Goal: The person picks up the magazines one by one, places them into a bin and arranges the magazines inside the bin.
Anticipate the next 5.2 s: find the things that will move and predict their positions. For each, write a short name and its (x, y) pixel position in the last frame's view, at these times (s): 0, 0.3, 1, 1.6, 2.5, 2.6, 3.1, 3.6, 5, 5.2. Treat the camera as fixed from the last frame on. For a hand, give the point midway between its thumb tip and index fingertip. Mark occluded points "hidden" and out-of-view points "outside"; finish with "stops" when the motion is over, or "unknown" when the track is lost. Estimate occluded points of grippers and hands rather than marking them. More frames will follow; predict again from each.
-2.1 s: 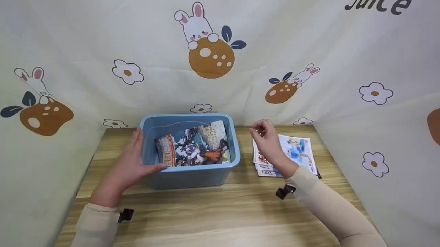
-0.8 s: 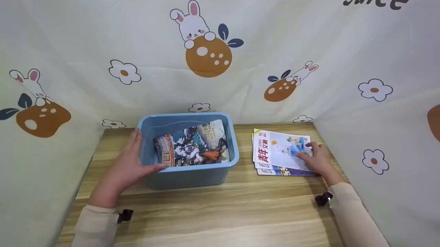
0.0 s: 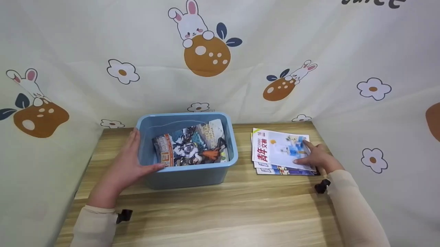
white magazine with red title: (283, 150) (283, 150) (284, 148) (283, 147) (279, 131) (278, 129) (274, 121) (261, 119) (217, 122) (210, 123)
right hand: (297, 153) (297, 153) (299, 152) (299, 147) (301, 133) (301, 131) (299, 124) (286, 121) (243, 119) (236, 119)

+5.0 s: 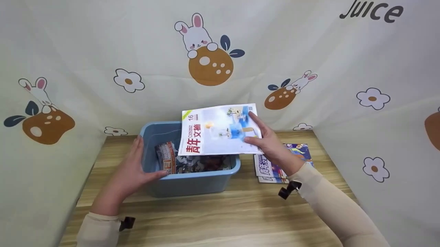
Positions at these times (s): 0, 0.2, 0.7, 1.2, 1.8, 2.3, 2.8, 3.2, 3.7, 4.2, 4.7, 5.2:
white magazine with red title: (219, 130) (213, 131) (199, 136) (193, 138) (188, 140) (187, 145) (185, 150) (190, 156) stops
right hand: (245, 127) (238, 127) (224, 130) (217, 131) (211, 132) (205, 137) (200, 142) (211, 135) (252, 141) (283, 153) (295, 158) (301, 161)

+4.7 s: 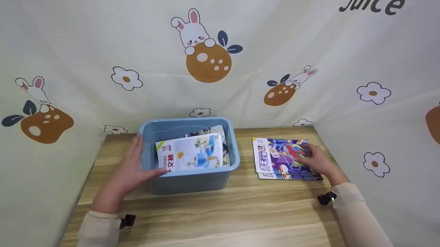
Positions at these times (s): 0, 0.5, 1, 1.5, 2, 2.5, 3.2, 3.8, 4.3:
purple illustrated magazine: (283, 156) (284, 156) (284, 156) (285, 156) (285, 157) (285, 156) (286, 154) (284, 143) (278, 133)
right hand: (295, 154) (301, 157) (294, 158) (297, 157) (298, 157) (300, 155) (302, 151) (304, 141) (297, 133)

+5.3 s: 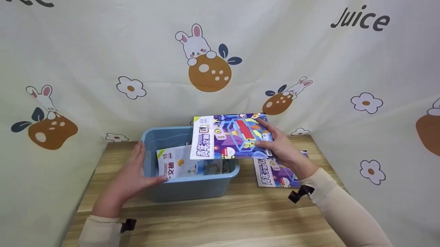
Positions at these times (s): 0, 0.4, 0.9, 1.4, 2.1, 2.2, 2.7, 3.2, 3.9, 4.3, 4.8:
purple illustrated magazine: (230, 137) (212, 141) (197, 149) (191, 150) (189, 156) (188, 156) stops
purple illustrated magazine: (280, 172) (280, 172) (280, 172) (280, 172) (280, 172) (280, 172) (280, 172) (280, 172) (280, 172) (276, 160) (275, 158)
right hand: (254, 132) (235, 135) (216, 140) (209, 141) (204, 146) (203, 147) (204, 146) (255, 148) (297, 171) (302, 169) (300, 163)

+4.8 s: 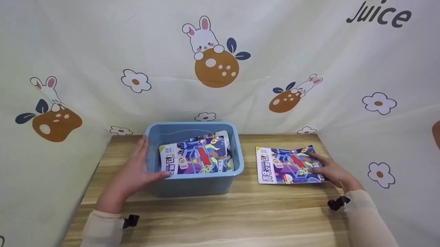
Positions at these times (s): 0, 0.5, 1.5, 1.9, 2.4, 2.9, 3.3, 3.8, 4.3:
purple illustrated magazine: (289, 165) (288, 160) (279, 139) (264, 137) (239, 139) (214, 143) (200, 149) (195, 153) (193, 156)
right hand: (305, 163) (306, 159) (303, 141) (289, 136) (264, 134) (236, 136) (218, 140) (210, 143) (207, 145)

